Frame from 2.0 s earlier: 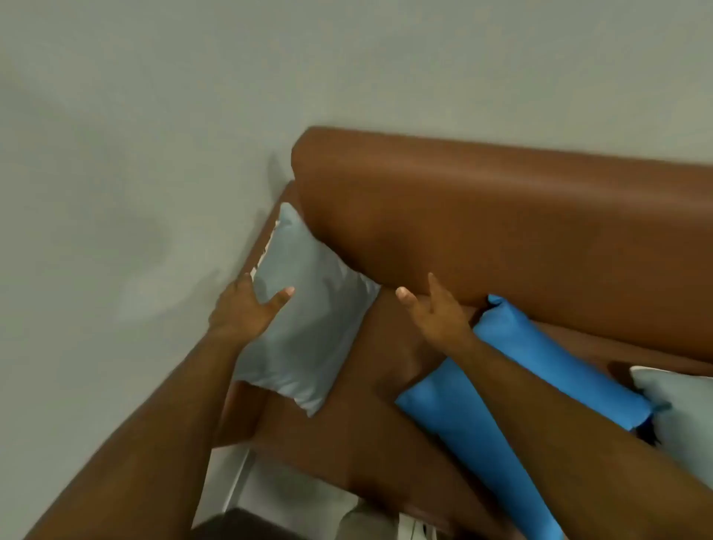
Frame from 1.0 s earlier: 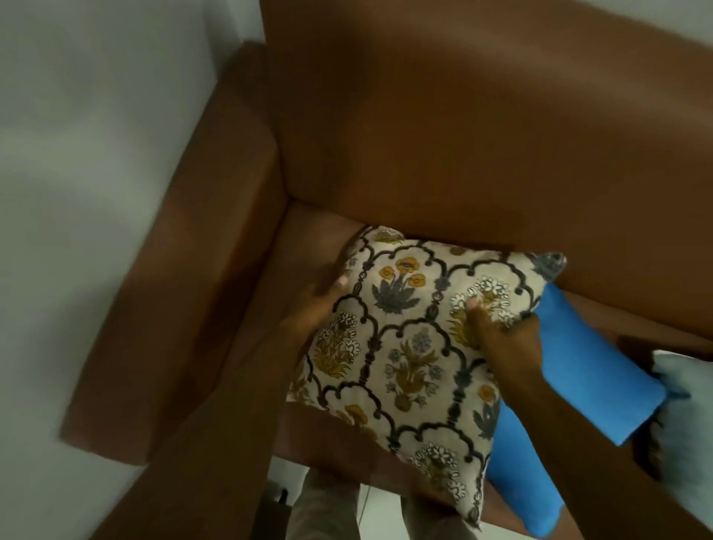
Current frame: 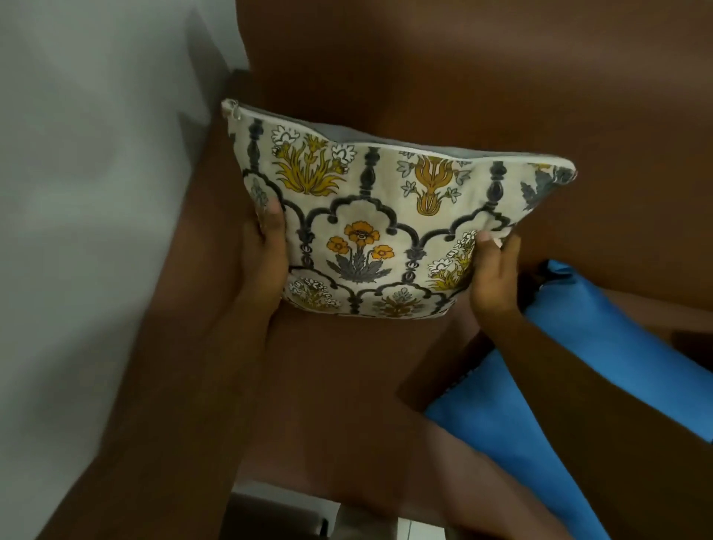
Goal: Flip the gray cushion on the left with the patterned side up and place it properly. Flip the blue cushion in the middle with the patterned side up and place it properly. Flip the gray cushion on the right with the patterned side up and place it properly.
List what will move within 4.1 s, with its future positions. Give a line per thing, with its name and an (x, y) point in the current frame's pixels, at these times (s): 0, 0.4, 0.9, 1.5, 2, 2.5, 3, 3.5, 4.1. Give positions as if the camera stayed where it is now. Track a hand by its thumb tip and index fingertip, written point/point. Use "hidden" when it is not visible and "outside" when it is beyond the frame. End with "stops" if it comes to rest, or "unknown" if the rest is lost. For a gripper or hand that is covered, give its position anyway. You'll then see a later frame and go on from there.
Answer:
cream floral cushion with gray back: (384, 223) (385, 222) (418, 238) stops
blue cushion with fan pattern: (568, 395) (568, 395) (587, 407) (703, 359) (639, 280) (603, 278) (560, 275) stops
left hand: (277, 191)/(274, 196) (289, 208)/(273, 209) (542, 352)/(490, 327) (679, 320)/(632, 338) (638, 210)/(594, 216) (688, 294)/(634, 225) outside outside outside
right hand: (488, 227)/(508, 224) (498, 240)/(495, 244) (696, 410)/(698, 413) outside outside outside outside outside outside

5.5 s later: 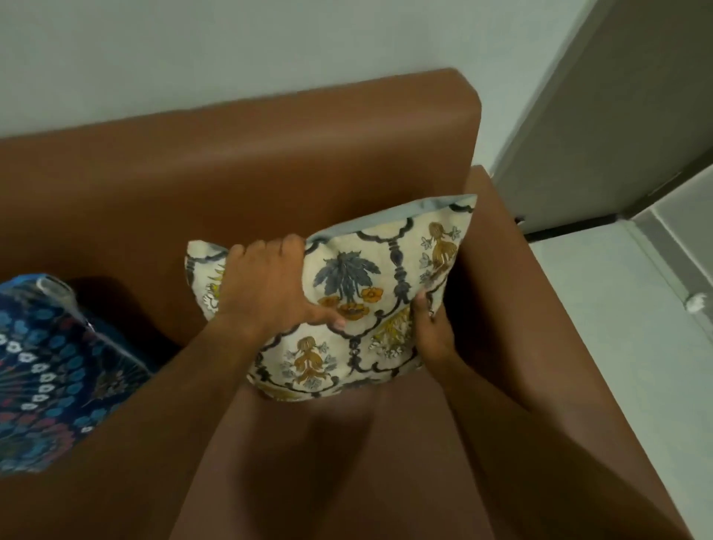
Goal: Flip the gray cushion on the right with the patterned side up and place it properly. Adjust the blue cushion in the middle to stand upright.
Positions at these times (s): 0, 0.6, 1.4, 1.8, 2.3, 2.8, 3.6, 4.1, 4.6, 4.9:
blue cushion with fan pattern: (39, 379) (39, 379) (39, 379) (39, 379) (39, 379) (39, 379) (61, 345) (132, 333) (117, 343) (149, 349)
cream floral cushion with gray back: (340, 301) (403, 255) (395, 260) (392, 264) (392, 260) (416, 279) stops
left hand: (350, 317)/(288, 255) (360, 248)/(297, 245) (347, 240)/(306, 219) (374, 279)/(331, 217) (370, 278)/(333, 211) (9, 390)/outside outside outside outside outside
right hand: (417, 285)/(425, 282) (512, 197)/(492, 229) (469, 265)/(489, 225) (497, 247)/(526, 209) (470, 231)/(503, 192) (112, 433)/(201, 336) outside (24, 332)/(111, 275) outside/(101, 309) outside

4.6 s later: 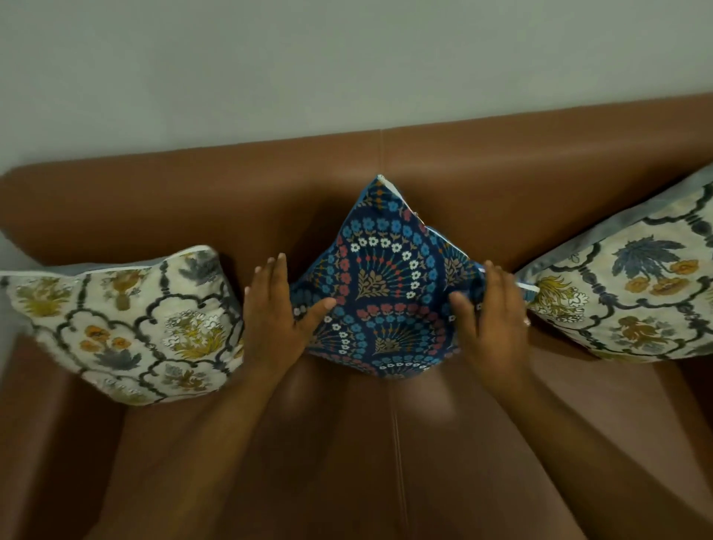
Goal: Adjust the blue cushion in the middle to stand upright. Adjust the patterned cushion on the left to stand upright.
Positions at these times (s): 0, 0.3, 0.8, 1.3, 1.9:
cream floral cushion with gray back: (139, 328) (139, 328) (121, 320) (61, 297) (54, 312)
blue cushion with fan pattern: (384, 295) (403, 305) stops
left hand: (332, 296)/(280, 258) (208, 312)/(154, 268) (102, 332)/(78, 286) (44, 323)/(7, 301) (30, 333)/outside
right hand: (459, 285)/(484, 262) (232, 378)/(270, 327) (182, 360)/(210, 323) (142, 262)/(178, 268) (130, 279)/(181, 248)

